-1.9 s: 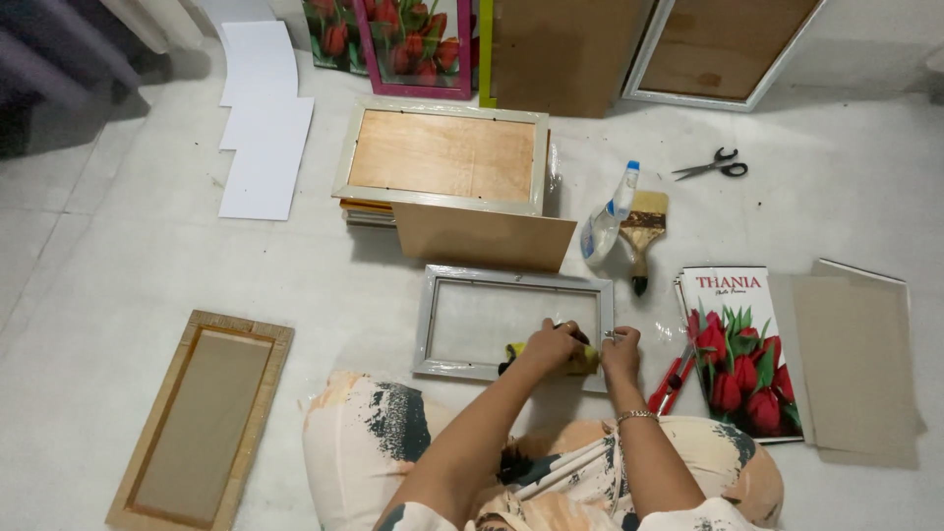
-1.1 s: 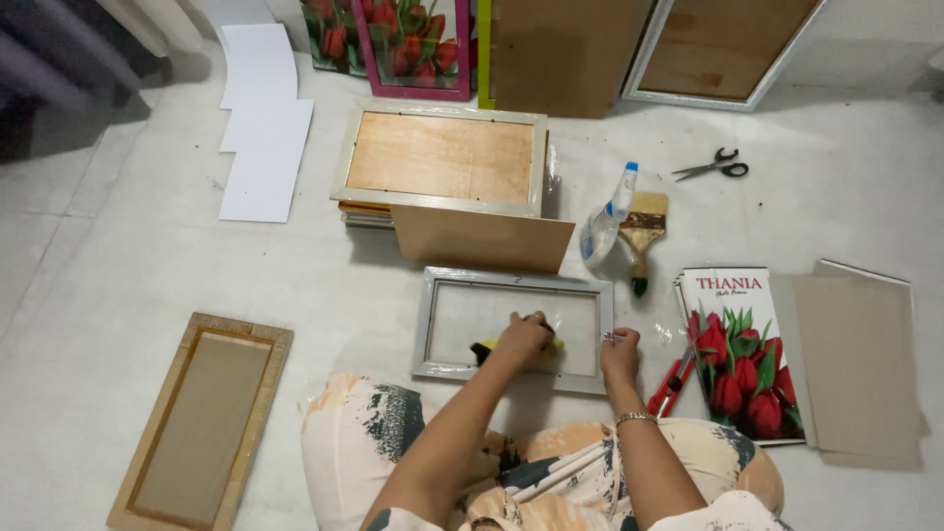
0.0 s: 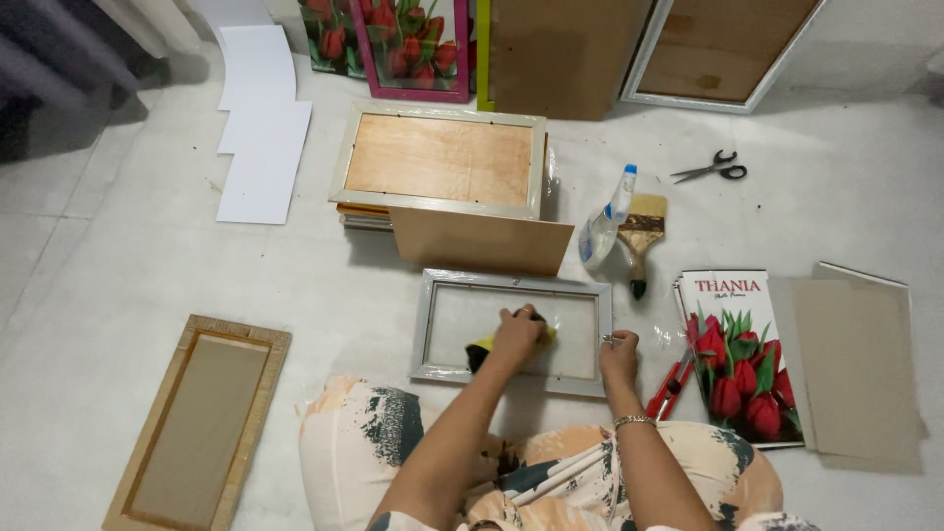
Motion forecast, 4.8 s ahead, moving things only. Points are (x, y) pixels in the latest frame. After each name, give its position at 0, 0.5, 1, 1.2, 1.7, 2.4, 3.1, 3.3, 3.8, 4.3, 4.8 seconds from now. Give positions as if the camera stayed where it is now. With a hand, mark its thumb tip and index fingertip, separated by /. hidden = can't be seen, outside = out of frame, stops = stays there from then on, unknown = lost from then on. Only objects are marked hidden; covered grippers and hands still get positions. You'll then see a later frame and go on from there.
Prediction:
yellow and black cloth: (519, 336) (503, 331) (467, 322) (526, 331) (504, 324) (489, 323) (562, 356) (557, 363) (539, 333) (522, 329) (508, 360)
left hand: (534, 336)/(544, 333) (512, 334)/(524, 331) (481, 314)/(490, 308) (540, 323)/(550, 317) (513, 328)/(527, 317) (508, 315)/(512, 297) (572, 362)/(584, 357) (563, 374)/(579, 371) (544, 344)/(560, 334) (527, 337)/(542, 330) (511, 368)/(524, 368)

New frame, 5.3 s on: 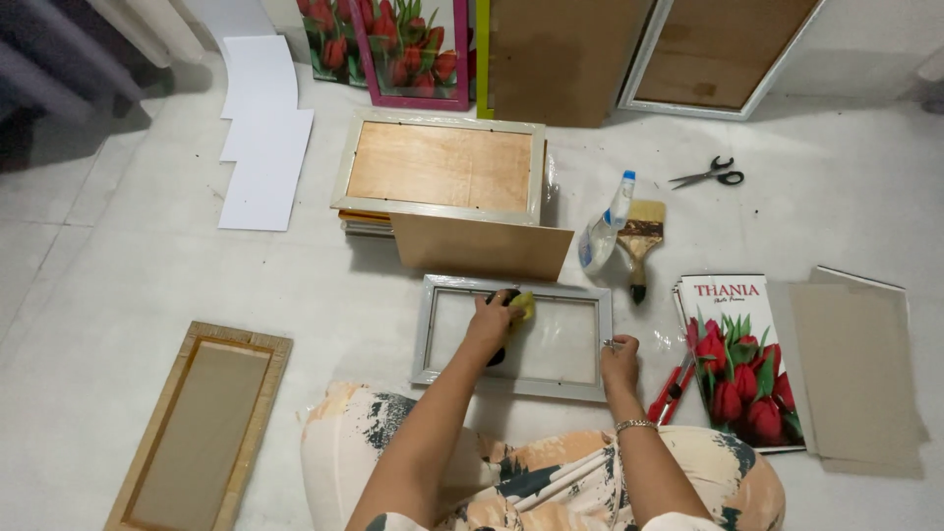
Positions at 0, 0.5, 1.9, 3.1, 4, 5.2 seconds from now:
yellow and black cloth: (506, 316) (480, 346) (454, 331) (483, 349) (531, 328) (560, 355)
left hand: (503, 325)/(517, 319) (470, 353)/(490, 344) (443, 335)/(457, 323) (479, 346)/(498, 338) (531, 334)/(547, 319) (559, 363)/(576, 355)

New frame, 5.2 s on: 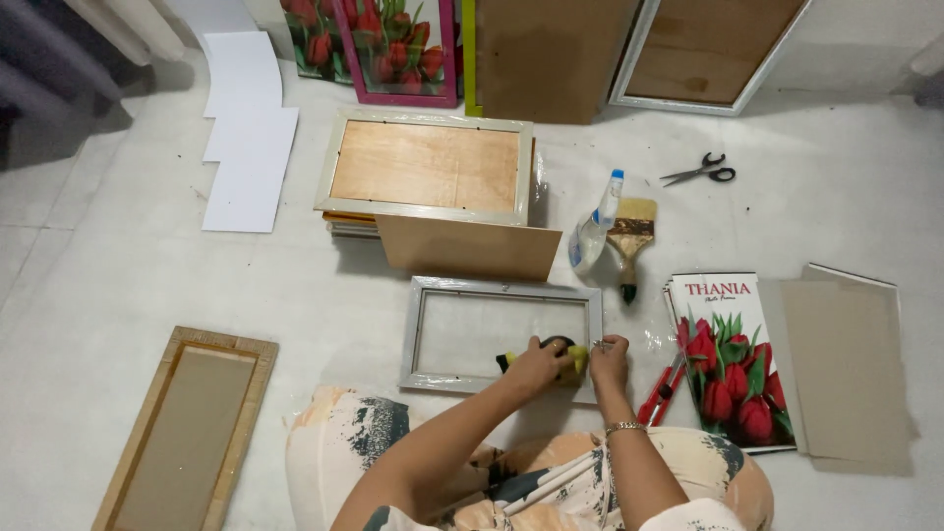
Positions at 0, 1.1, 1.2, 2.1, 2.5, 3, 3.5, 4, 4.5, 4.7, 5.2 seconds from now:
yellow and black cloth: (552, 358) (552, 344) (548, 321) (526, 317) (504, 362) (492, 338) (468, 316) (452, 360) (446, 328) (437, 365) (448, 330)
left hand: (550, 367)/(568, 358) (550, 344)/(566, 338) (547, 323)/(563, 315) (525, 331)/(546, 311) (500, 370)/(521, 355) (485, 351)/(506, 330) (466, 320)/(485, 306) (442, 369)/(461, 355) (437, 331)/(453, 314) (428, 371)/(443, 351) (440, 327)/(452, 309)

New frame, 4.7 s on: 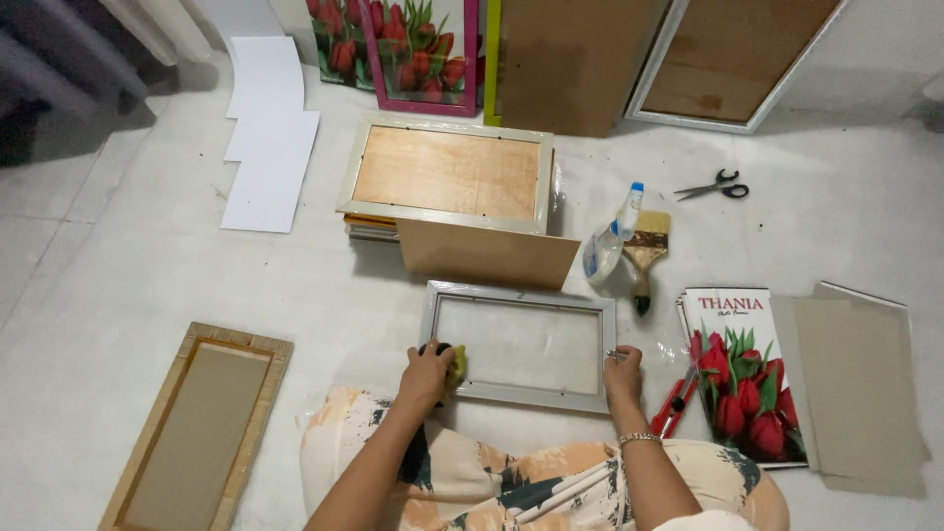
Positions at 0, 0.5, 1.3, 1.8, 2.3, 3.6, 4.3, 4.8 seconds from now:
yellow and black cloth: (445, 367) (457, 333) (463, 316) (486, 357) (510, 348) (551, 332) (570, 339) (566, 361)
left hand: (437, 374)/(453, 354) (449, 329)/(462, 312) (457, 319)/(460, 294) (481, 368)/(498, 345) (508, 358)/(523, 339) (559, 335)/(570, 319) (576, 345)/(582, 326) (490, 374)/(486, 330)
right hand: (612, 359)/(620, 348) (613, 358)/(620, 348) (614, 357)/(622, 346) (615, 357)/(622, 346) (614, 356)/(621, 346) (611, 357)/(619, 346) (610, 359)/(618, 349) (575, 356)/(591, 333)

